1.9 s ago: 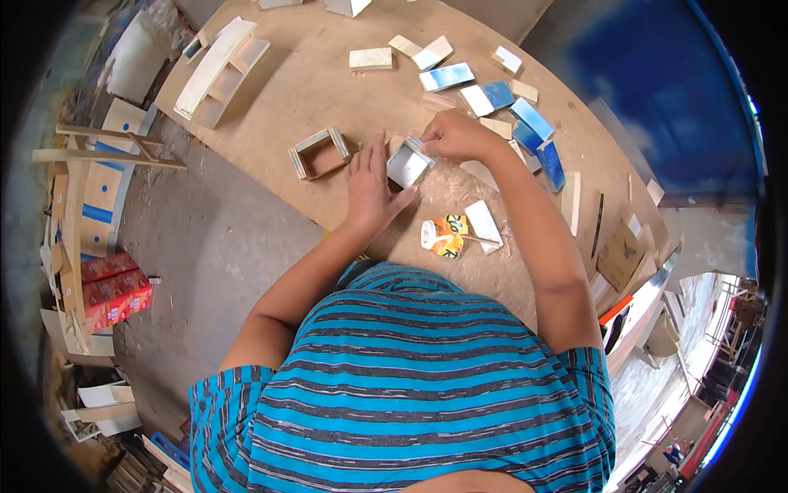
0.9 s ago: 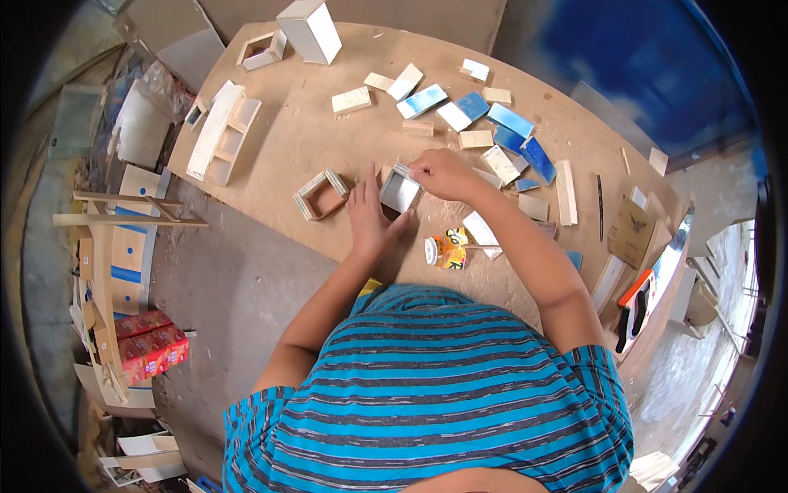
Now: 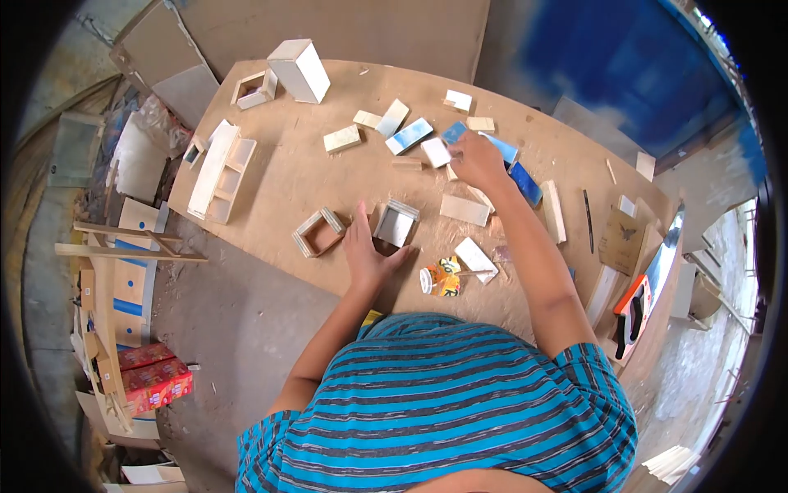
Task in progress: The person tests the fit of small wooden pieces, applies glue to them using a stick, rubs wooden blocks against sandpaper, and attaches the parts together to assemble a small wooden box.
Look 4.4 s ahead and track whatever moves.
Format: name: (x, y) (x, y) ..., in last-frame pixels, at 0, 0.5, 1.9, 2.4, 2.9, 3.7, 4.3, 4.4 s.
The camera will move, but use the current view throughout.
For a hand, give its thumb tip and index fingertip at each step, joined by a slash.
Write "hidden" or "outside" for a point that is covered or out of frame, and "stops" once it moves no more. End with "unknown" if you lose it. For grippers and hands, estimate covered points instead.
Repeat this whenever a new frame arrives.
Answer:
small wooden block with blue and white faces: (454, 132) (457, 140) (387, 242) (399, 235) (424, 221) (415, 205) (424, 232) (428, 238)
left hand: (406, 248)/(358, 202) (403, 249)/(354, 204) (380, 253)/(345, 213) (382, 256)/(348, 216) (387, 259)/(359, 218) stops
right hand: (455, 160)/(453, 151) (467, 146)/(452, 125) (403, 258)/(398, 236) (414, 245)/(409, 228) (432, 225)/(433, 210) (422, 208)/(422, 181) (435, 231)/(425, 212) (435, 232)/(427, 207)

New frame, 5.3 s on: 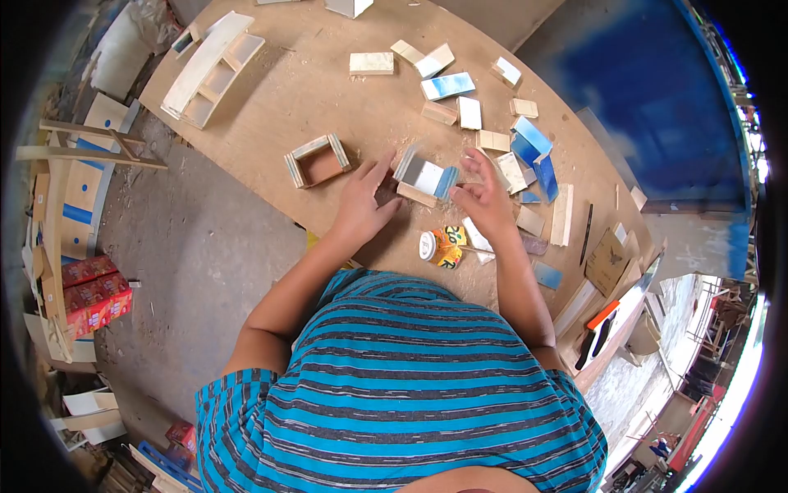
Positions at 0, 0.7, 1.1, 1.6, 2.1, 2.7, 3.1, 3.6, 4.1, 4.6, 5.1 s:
small wooden block with blue and white faces: (446, 184) (447, 182) (447, 182) (444, 181) (442, 184) (484, 192) (473, 198) (459, 205) stops
small wooden block with white and tan faces: (506, 71) (506, 71) (506, 71) (506, 71) (506, 71) (506, 71) (506, 71) (506, 71) (504, 82) (453, 155) (453, 172)
right hand: (450, 190)/(467, 149) (446, 188)/(451, 167) (445, 187)/(446, 167) (446, 189)/(451, 162) (443, 209)/(450, 163) (480, 214)/(491, 164) (434, 206)/(432, 140) (469, 134)/(470, 110) (506, 84)/(513, 61) (454, 163)/(460, 133) (458, 178)/(455, 152)

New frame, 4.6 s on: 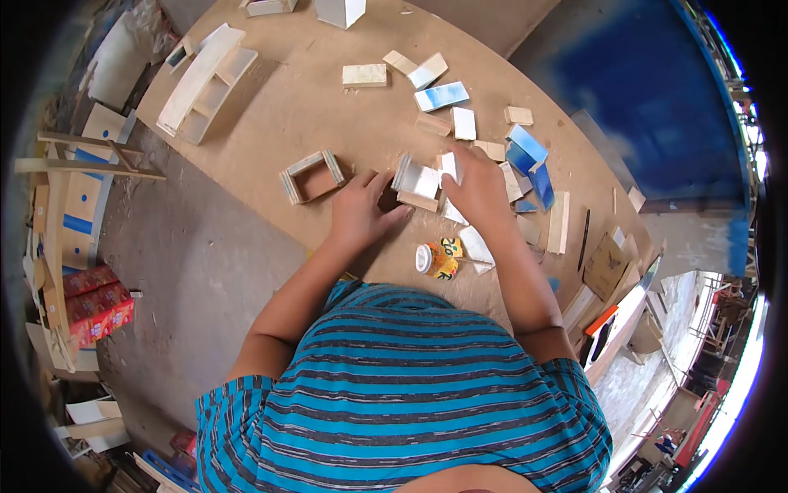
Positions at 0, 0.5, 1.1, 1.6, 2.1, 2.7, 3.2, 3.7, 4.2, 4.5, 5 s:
small wooden block with white and tan faces: (447, 168) (448, 184) (447, 186) (448, 186) (448, 186) (448, 186) (463, 220) (436, 252) (410, 249) (438, 288) (434, 295)
left hand: (405, 211)/(391, 173) (402, 212)/(389, 177) (402, 210)/(392, 175) (405, 209)/(393, 179) (406, 208)/(389, 178) (406, 211)/(393, 163) (419, 259)/(410, 204) (430, 265)/(426, 242) (397, 246)/(410, 232) (425, 280)/(442, 263) (451, 324)/(453, 286)
right hand: (448, 176)/(454, 144) (453, 190)/(450, 163) (453, 194)/(445, 166) (447, 194)/(452, 161) (447, 195)/(451, 167) (449, 185)/(459, 160) (477, 230)/(474, 190) (455, 263)/(461, 251) (465, 319)/(464, 307) (451, 311)/(456, 274) (470, 291)/(462, 286)

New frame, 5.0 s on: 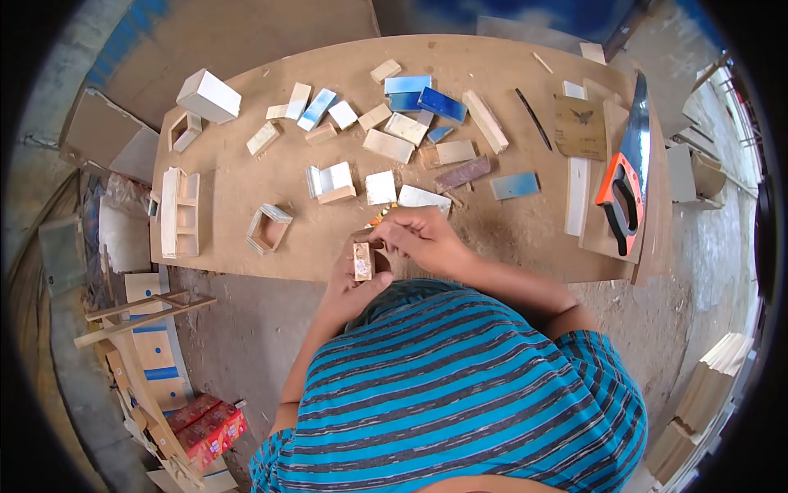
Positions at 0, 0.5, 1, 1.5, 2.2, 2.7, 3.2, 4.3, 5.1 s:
small wooden block with white and tan faces: (363, 260) (401, 264) (440, 293) (508, 270) (525, 259) (518, 276) (483, 248) (476, 256) (484, 243)
purplish-brown sandpaper piece: (463, 173) (463, 173) (463, 173) (476, 176) (496, 214) (478, 280) (466, 270) (462, 283) (462, 283)
left hand: (391, 278)/(378, 244) (410, 282)/(421, 240) (457, 324)/(445, 256) (475, 205)/(477, 172) (514, 235)/(492, 207) (463, 266)/(467, 257) (464, 267)/(448, 229) (472, 279)/(459, 225) (470, 278)/(466, 226)
right hand: (379, 239)/(376, 239) (435, 269)/(426, 249) (453, 289)/(430, 270) (521, 272)/(508, 256) (538, 265)/(524, 246) (533, 277)/(514, 259) (492, 255)/(495, 243) (473, 267)/(476, 254) (478, 249)/(483, 224)

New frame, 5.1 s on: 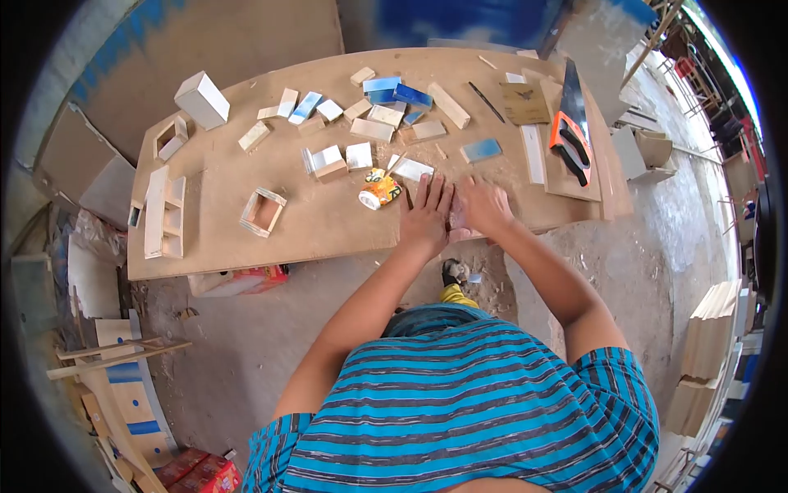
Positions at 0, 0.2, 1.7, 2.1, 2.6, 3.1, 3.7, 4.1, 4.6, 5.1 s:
small wooden block with white and tan faces: (465, 197) (459, 208) (465, 205) (474, 217) (472, 197) (461, 198) (466, 192) (467, 184) (470, 188) (472, 199)
right hand: (461, 204)/(461, 181) (461, 213)/(460, 195) (467, 214)/(473, 189) (474, 223)/(477, 206) (472, 207)/(474, 186) (463, 211)/(466, 193) (465, 201)/(470, 181) (470, 196)/(474, 175) (475, 201)/(475, 181) (475, 211)/(474, 194)

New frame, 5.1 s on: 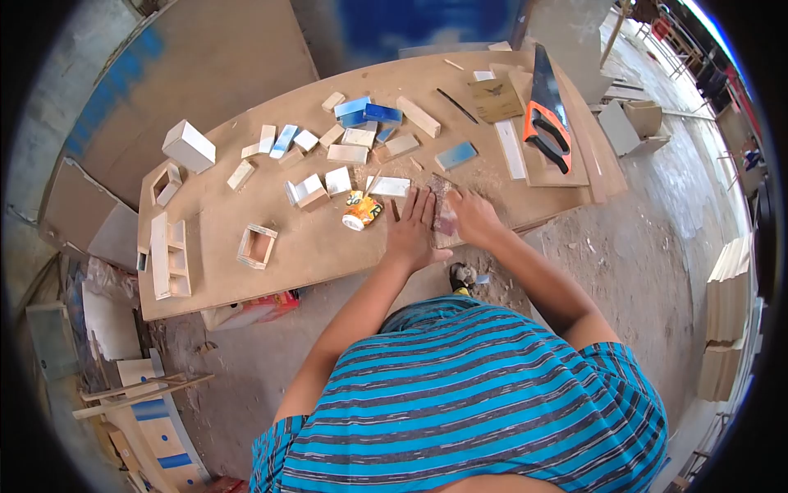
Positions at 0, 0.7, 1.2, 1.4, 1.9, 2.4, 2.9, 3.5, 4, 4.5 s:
small wooden block with white and tan faces: (452, 206) (467, 212) (446, 190) (445, 205) (446, 197) (449, 191) (443, 171) (413, 192) (390, 188) (348, 197)
left hand: (449, 255)/(429, 195) (448, 258)/(440, 199) (444, 262)/(450, 219) (442, 267)/(447, 224) (442, 264)/(446, 219) (441, 263)/(446, 215) (441, 236)/(434, 194) (423, 204)/(398, 169) (391, 201)/(370, 180) (366, 220)/(336, 186)
right hand: (456, 218)/(454, 201) (466, 214)/(459, 193) (449, 202)/(456, 187) (451, 217)/(453, 202) (451, 205)/(454, 188) (456, 199)/(458, 182) (445, 182)/(437, 174) (426, 190)/(416, 176) (394, 166)/(385, 172) (355, 191)/(335, 177)

